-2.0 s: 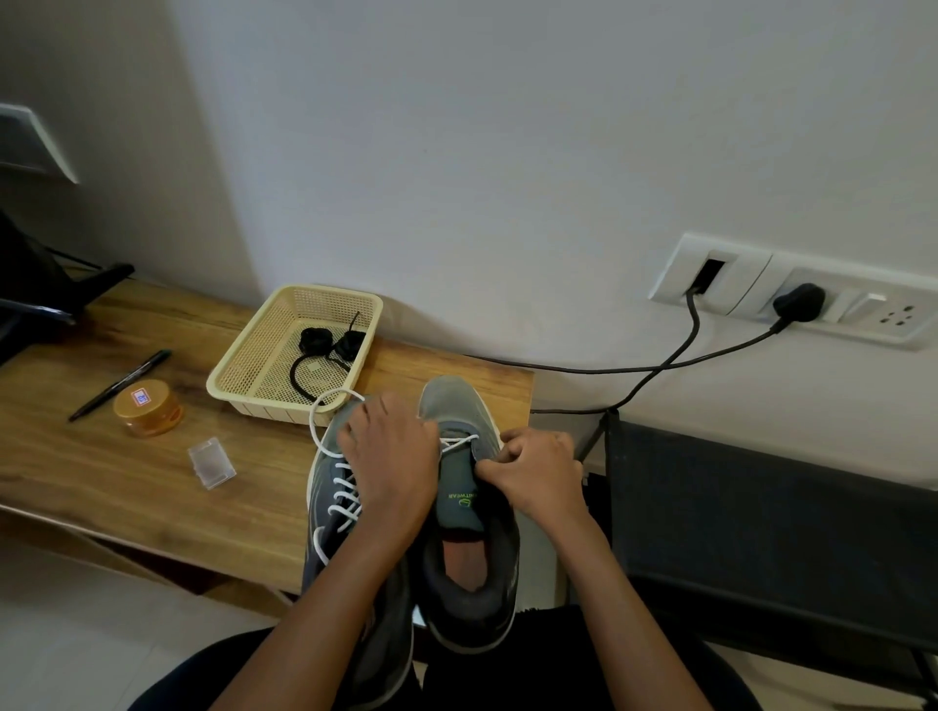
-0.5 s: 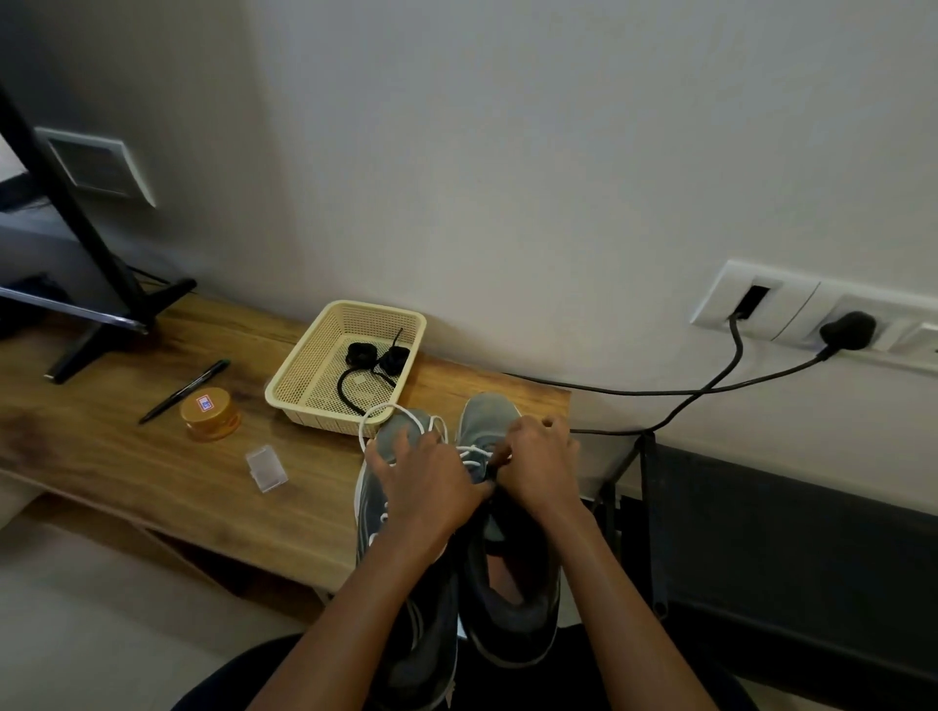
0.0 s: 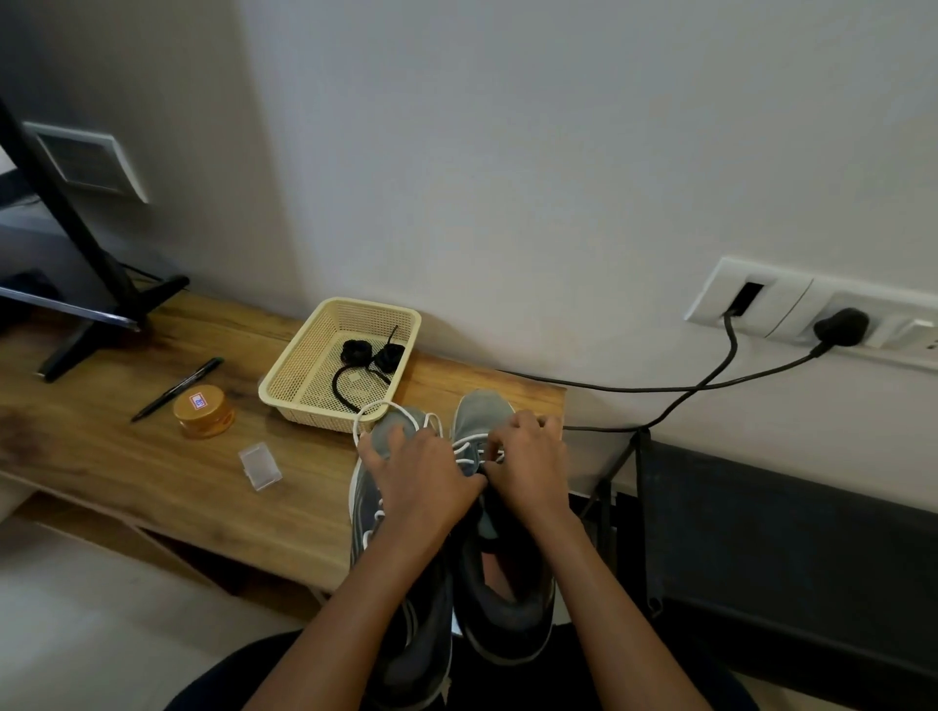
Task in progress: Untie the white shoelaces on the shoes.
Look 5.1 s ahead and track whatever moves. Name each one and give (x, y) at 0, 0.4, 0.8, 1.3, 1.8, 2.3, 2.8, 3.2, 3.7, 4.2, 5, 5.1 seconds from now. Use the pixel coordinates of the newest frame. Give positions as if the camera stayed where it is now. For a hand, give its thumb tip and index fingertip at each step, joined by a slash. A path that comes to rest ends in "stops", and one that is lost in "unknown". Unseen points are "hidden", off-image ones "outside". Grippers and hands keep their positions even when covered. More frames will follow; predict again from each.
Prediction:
white shoelace: (472, 450) (494, 444) (475, 449) (492, 446) (499, 443) (476, 449) (495, 449) (496, 445) (514, 445) (509, 444) (497, 439) (498, 439)
left hand: (478, 463)/(449, 461) (475, 466)/(452, 457) (481, 461)/(458, 459) (474, 462)/(457, 461) (470, 457)/(450, 462) (474, 457)/(453, 464) (477, 453)/(451, 448) (477, 451)/(448, 437) (477, 459)/(453, 456) (497, 441)/(498, 432) (461, 418)/(457, 407) (471, 420)/(473, 406)
right hand: (488, 450)/(485, 448) (538, 429)/(538, 415) (494, 447)/(487, 446) (531, 427)/(523, 403) (568, 412)/(560, 417) (485, 459)/(480, 451) (525, 428)/(521, 433) (539, 437)/(525, 449) (560, 438)/(558, 447) (497, 445)/(523, 450) (504, 445)/(527, 453) (505, 444)/(525, 453)

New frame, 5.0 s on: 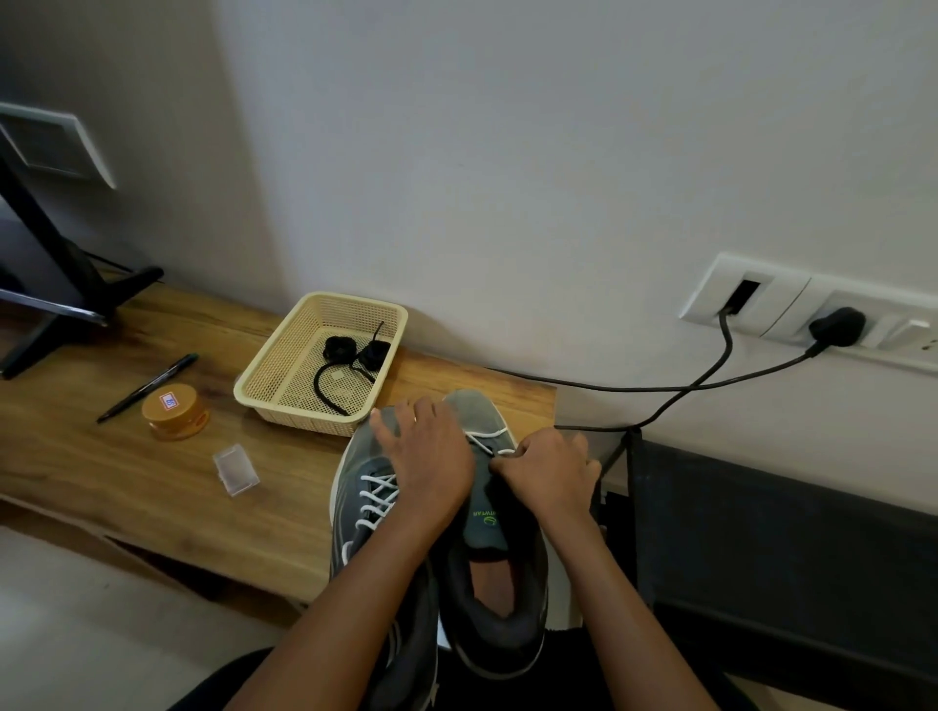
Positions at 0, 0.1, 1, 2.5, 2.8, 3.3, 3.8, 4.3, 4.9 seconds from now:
white shoelace: (485, 441) (487, 441) (476, 438) (489, 445) (463, 435) (490, 445) (465, 437) (489, 448) (485, 447)
left hand: (448, 419)/(444, 408) (458, 421)/(461, 406) (429, 415)/(424, 402) (472, 442)/(471, 440) (394, 379)/(395, 375) (473, 447)/(474, 443) (405, 391)/(407, 386) (477, 443)/(480, 438) (459, 442)/(463, 433)
right hand: (493, 448)/(516, 456) (493, 446)/(515, 456) (493, 447)/(512, 456) (499, 447)/(511, 458) (503, 447)/(513, 450) (500, 450)/(511, 447) (502, 450)/(510, 458) (492, 449)/(508, 442) (486, 454)/(494, 453)

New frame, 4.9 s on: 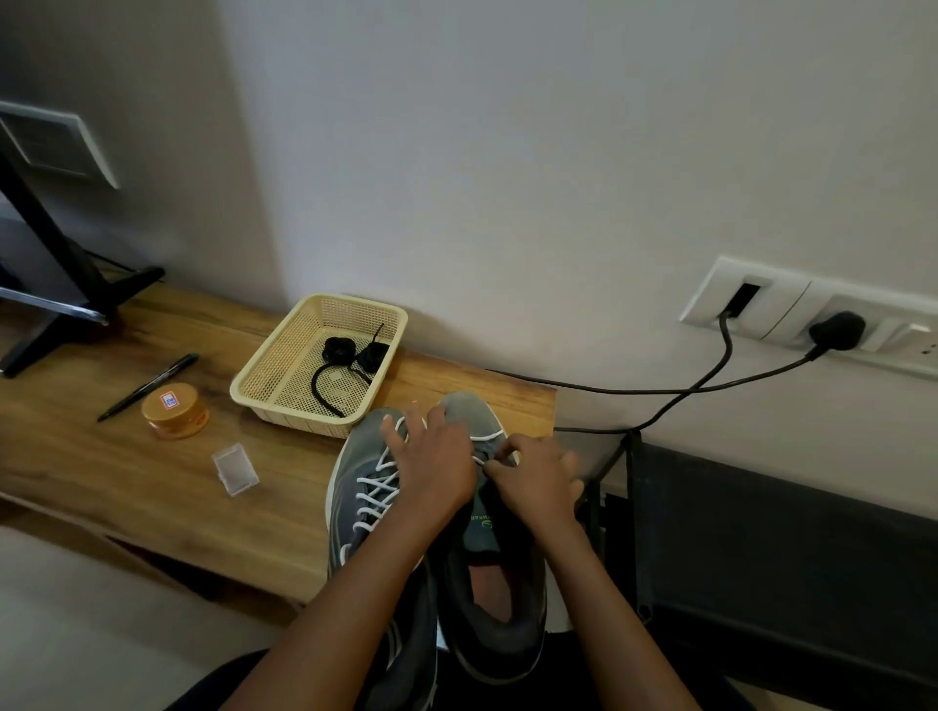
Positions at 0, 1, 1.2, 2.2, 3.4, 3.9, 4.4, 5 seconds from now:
white shoelace: (485, 449) (418, 442) (416, 445) (446, 427) (455, 428) (472, 428) (480, 419) (471, 429)
left hand: (460, 443)/(463, 434) (369, 318)/(371, 318) (386, 319)/(385, 316) (426, 462)/(420, 459) (471, 473)/(462, 430) (469, 474)/(461, 426) (471, 474)/(462, 429) (472, 476)/(471, 457)
right hand: (486, 455)/(494, 454) (468, 442)/(443, 436) (469, 433)/(438, 426) (584, 389)/(581, 382) (467, 448)/(465, 455) (493, 423)/(493, 427) (528, 413)/(529, 409) (475, 442)/(473, 442)

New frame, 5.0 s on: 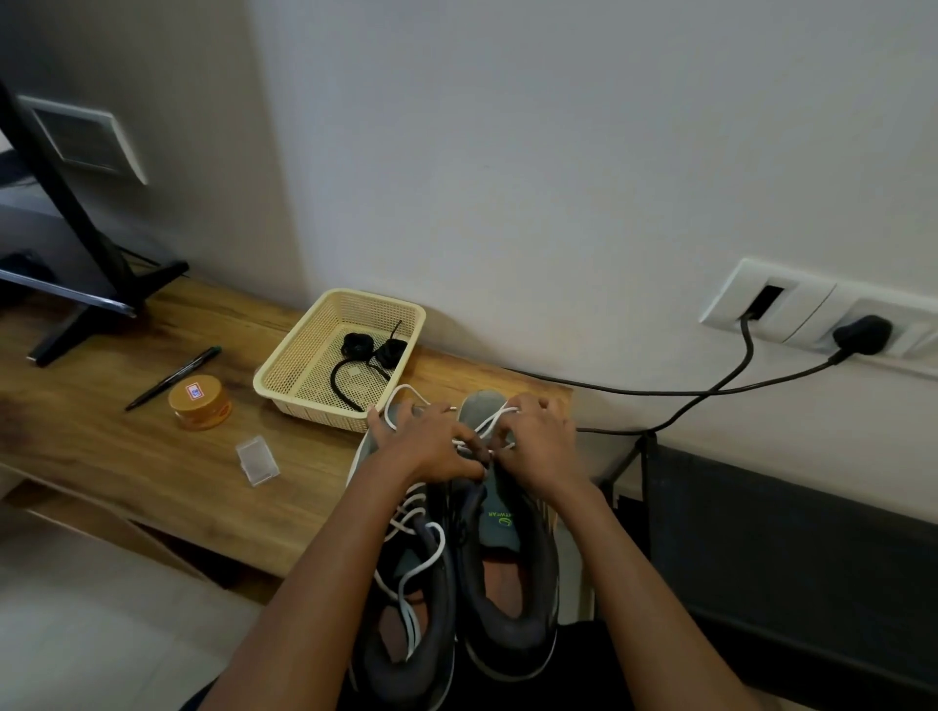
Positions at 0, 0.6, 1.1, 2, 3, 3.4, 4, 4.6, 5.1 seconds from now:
white shoelace: (488, 427) (498, 427) (485, 435) (476, 417) (470, 426) (493, 426) (500, 427) (488, 426) (509, 379)
left hand: (490, 472)/(489, 454) (490, 472)/(487, 453) (488, 472)/(483, 450) (486, 470)/(482, 445) (486, 470)/(481, 446) (488, 467)/(484, 447) (488, 463)/(484, 451) (449, 423)/(453, 399) (490, 367)/(487, 359)
right hand: (493, 439)/(490, 440) (530, 419)/(528, 408) (498, 430)/(493, 427) (487, 441)/(478, 429) (488, 440)/(483, 435) (526, 429)/(521, 435) (538, 431)/(531, 428) (525, 432)/(515, 428) (521, 392)/(517, 372)

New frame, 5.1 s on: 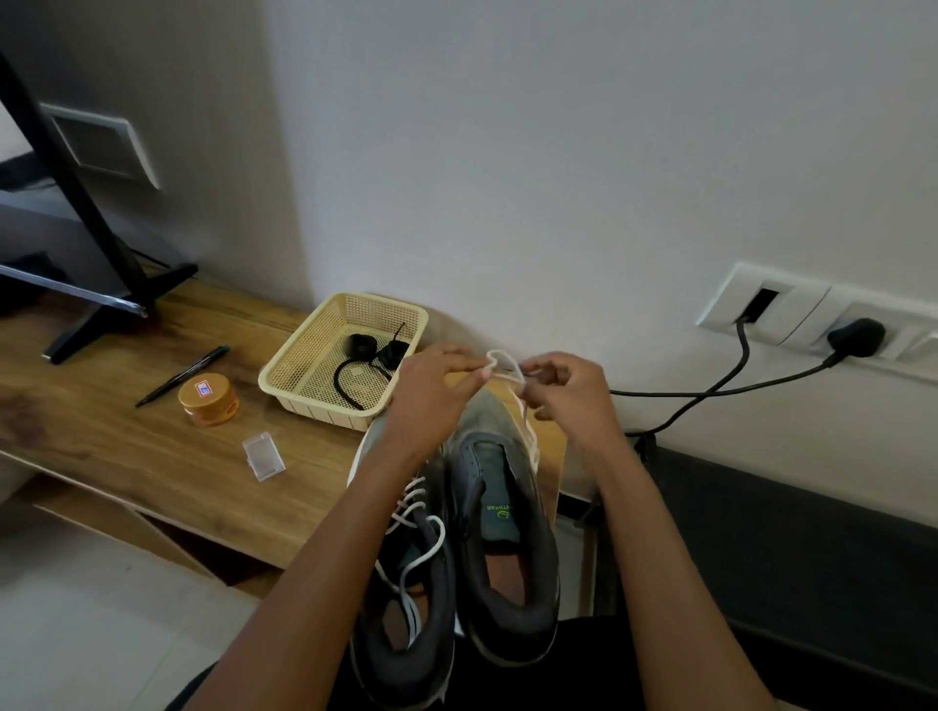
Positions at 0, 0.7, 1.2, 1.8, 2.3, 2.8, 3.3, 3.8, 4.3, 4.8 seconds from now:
gray and black sneaker: (501, 525) (501, 525) (501, 525) (501, 525) (501, 525) (498, 530) (501, 537) (499, 557) (494, 551) (479, 510)
gray and black sneaker: (406, 545) (406, 545) (406, 545) (406, 545) (406, 545) (406, 545) (406, 545) (396, 569) (404, 558) (406, 546)
white shoelace: (509, 378) (525, 463) (495, 573) (503, 554) (505, 549) (501, 553) (496, 567) (497, 535) stops
white shoelace: (410, 513) (410, 513) (410, 513) (410, 513) (410, 513) (410, 513) (410, 513) (410, 513) (410, 513) (407, 492)
left hand: (490, 367)/(487, 358) (495, 411)/(505, 402) (435, 584)/(447, 539) (480, 559)/(483, 556) (470, 554)/(484, 551) (519, 615)/(490, 549) (514, 608)/(485, 545) (365, 595)/(328, 556) (371, 602)/(372, 565) (417, 481)/(384, 459)
right hand: (520, 391)/(516, 371) (534, 438)/(535, 436) (528, 540)/(515, 549) (521, 567)/(525, 528) (526, 533)/(509, 529) (522, 489)/(506, 464) (500, 551)/(511, 561) (482, 593)/(510, 517) (482, 553)/(503, 493) (426, 479)/(431, 483)

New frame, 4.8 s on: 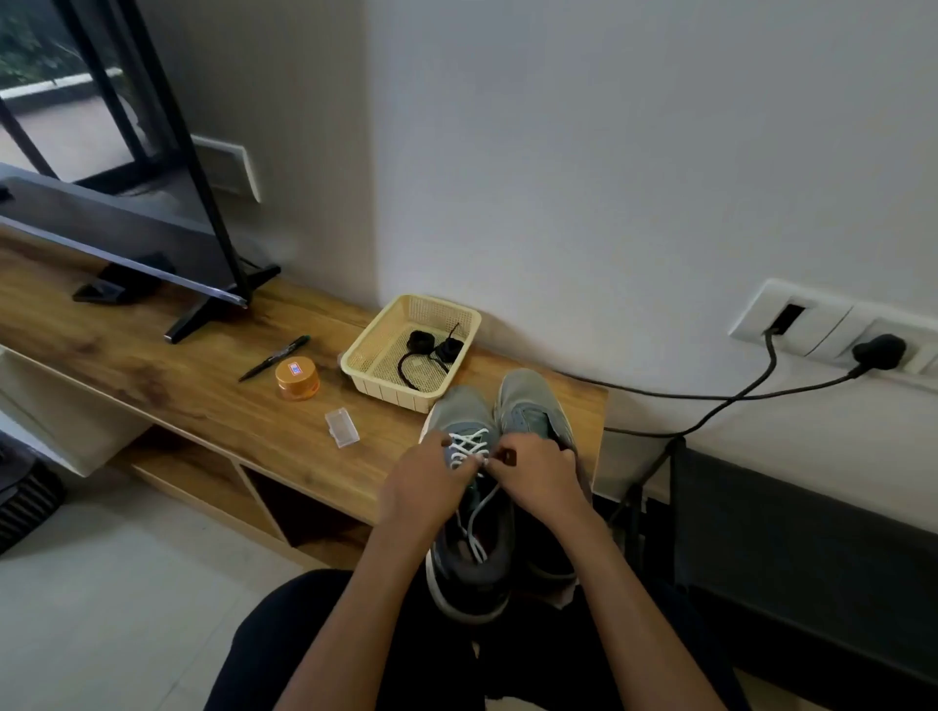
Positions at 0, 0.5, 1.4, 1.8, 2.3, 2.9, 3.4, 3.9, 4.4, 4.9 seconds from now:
left hand: (479, 448)/(449, 431) (440, 456)/(438, 447) (480, 469)/(479, 450) (480, 466)/(479, 459) (426, 438)/(424, 436) (482, 470)/(476, 479) (492, 478)/(485, 469) (409, 456)/(412, 458) (466, 464)/(471, 447) (480, 463)/(475, 459)
right hand: (486, 448)/(488, 453) (498, 457)/(501, 457) (492, 471)/(499, 459) (490, 470)/(502, 465) (497, 468)/(502, 466) (490, 468)/(499, 465) (492, 466)/(501, 464) (497, 465)/(498, 467) (493, 464)/(504, 459) (492, 465)/(499, 454)

